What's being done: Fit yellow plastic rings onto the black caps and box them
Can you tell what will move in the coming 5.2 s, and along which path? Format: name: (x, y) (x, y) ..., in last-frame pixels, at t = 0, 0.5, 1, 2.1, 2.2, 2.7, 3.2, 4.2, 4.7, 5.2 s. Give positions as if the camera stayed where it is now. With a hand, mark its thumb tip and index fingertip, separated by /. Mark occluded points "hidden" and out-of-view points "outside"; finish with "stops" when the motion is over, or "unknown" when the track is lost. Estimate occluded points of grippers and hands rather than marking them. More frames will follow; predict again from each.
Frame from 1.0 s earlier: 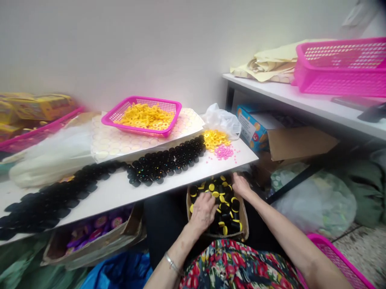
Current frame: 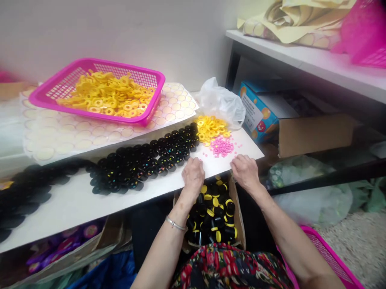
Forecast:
black patterned cap: hidden (169, 168) hidden (184, 174) (184, 173) (188, 171) (190, 171) (187, 170) (190, 171) (190, 174)
yellow plastic ring: hidden hidden hidden hidden hidden hidden hidden (189, 179) (190, 170) (190, 171)
left hand: (200, 163)/(201, 167) (170, 174)/(166, 170) (175, 166)/(169, 169) (190, 177)/(180, 163) (190, 176)/(180, 162) (192, 175)/(182, 162) (195, 175)/(188, 163) (185, 180)/(186, 179) (187, 168)/(187, 170) (188, 166)/(191, 170)
right hand: (234, 163)/(235, 168) (219, 168)/(219, 173) (218, 166)/(216, 171) (187, 171)/(186, 175) (187, 171)/(187, 175) (194, 162)/(192, 162) (213, 136)/(213, 136) (189, 186)/(185, 175) (190, 173)/(188, 172) (188, 164)/(189, 168)

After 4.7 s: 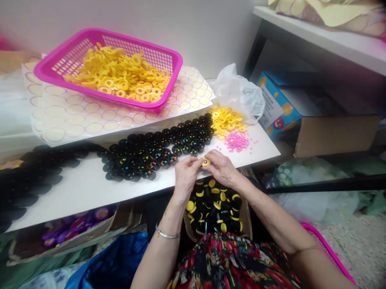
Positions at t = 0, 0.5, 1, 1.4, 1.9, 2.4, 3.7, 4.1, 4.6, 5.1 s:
black patterned cap: (206, 164) (205, 166) (205, 168) (206, 170) (219, 190) hidden hidden hidden hidden hidden
yellow plastic ring: (206, 162) (205, 163) (205, 165) (207, 165) (219, 187) (229, 205) hidden hidden hidden hidden
black patterned cap: hidden hidden hidden hidden hidden hidden hidden (166, 163) (199, 166) (201, 164)
left hand: (203, 160)/(202, 162) (204, 159)/(205, 163) (203, 158)/(203, 165) (207, 174)/(204, 167) (228, 199)/(224, 181) (235, 217)/(236, 204) (170, 166)/(164, 163) (170, 167)/(163, 163) (202, 169)/(199, 161) (205, 168)/(201, 159)
right hand: (205, 166)/(203, 164) (205, 156)/(204, 161) (203, 156)/(203, 162) (209, 159)/(209, 165) (223, 166)/(219, 179) (232, 215)/(222, 194) (238, 155)/(235, 154) (229, 152)/(228, 156) (219, 159)/(216, 162) (219, 160)/(217, 162)

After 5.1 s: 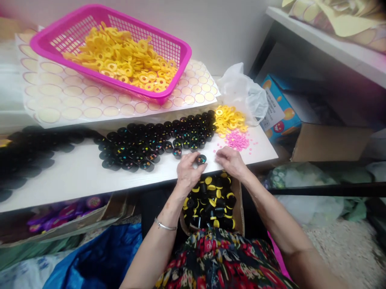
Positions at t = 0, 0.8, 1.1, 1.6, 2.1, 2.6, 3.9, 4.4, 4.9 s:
yellow plastic ring: hidden hidden hidden hidden hidden hidden (218, 140) (203, 158) (202, 160)
right hand: (219, 157)/(216, 159) (219, 157)/(217, 161) (207, 158)/(205, 162) (205, 162)/(201, 165) (214, 144)/(211, 146) (219, 150)/(216, 152) (218, 141)/(218, 140) (206, 163)/(205, 164) (203, 164)/(202, 164)

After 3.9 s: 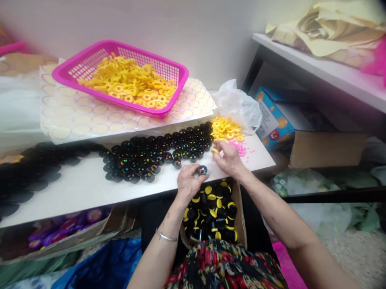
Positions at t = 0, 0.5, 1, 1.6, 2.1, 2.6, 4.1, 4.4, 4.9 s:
black patterned cap: (202, 170) (200, 171) (196, 168) (202, 175) (202, 174) (202, 175) (213, 221) (200, 220) (200, 220)
yellow plastic ring: (215, 150) (203, 167) (201, 170) (203, 172) (202, 171) (202, 171) (213, 217) (200, 216) (200, 216)
left hand: (206, 175)/(202, 168) (204, 176)/(203, 169) (198, 170)/(200, 166) (202, 165)/(203, 168) (203, 166)/(202, 167) (206, 169)/(205, 167) (218, 221)/(218, 216) (197, 164)/(192, 163) (202, 163)/(198, 165)
right hand: (215, 151)/(215, 150) (204, 172)/(203, 173) (202, 173)/(200, 173) (203, 165)/(201, 167) (204, 166)/(200, 168) (205, 165)/(204, 169) (222, 191)/(222, 190) (215, 160)/(214, 162) (218, 164)/(215, 166)

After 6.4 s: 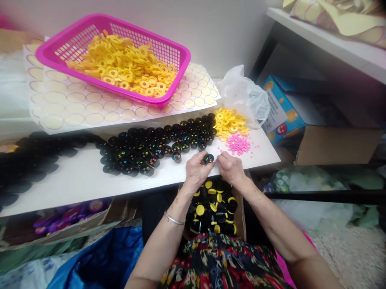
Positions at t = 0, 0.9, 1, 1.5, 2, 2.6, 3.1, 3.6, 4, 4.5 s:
yellow plastic ring: hidden hidden hidden hidden hidden hidden hidden hidden (243, 137) (212, 163)
right hand: (219, 160)/(219, 163) (222, 173)/(217, 174) (221, 175)/(216, 175) (221, 177)/(216, 179) (218, 173)/(218, 173) (209, 158)/(207, 161) (210, 158)/(207, 160) (241, 132)/(244, 130) (246, 137)/(242, 144) (213, 170)/(210, 162)

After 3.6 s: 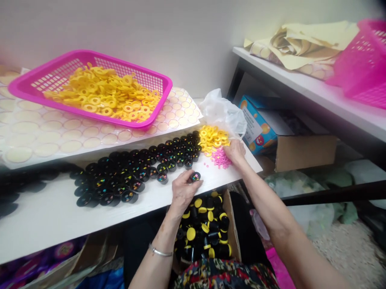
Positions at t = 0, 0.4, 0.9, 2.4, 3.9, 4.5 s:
black patterned cap: (195, 177) (196, 177) (196, 176) (196, 180) (211, 216) hidden
yellow plastic ring: hidden (226, 153) (199, 181) (196, 177) (212, 212) (208, 218)
left hand: (201, 181)/(196, 173) (197, 181)/(192, 172) (198, 180)/(195, 180) (194, 169)/(193, 179) (218, 223)/(218, 213) (211, 223)/(215, 223)
right hand: (225, 147)/(228, 145) (228, 153)/(226, 159) (200, 189)/(196, 181) (195, 169)/(195, 176) (215, 216)/(206, 203) (206, 224)/(202, 214)

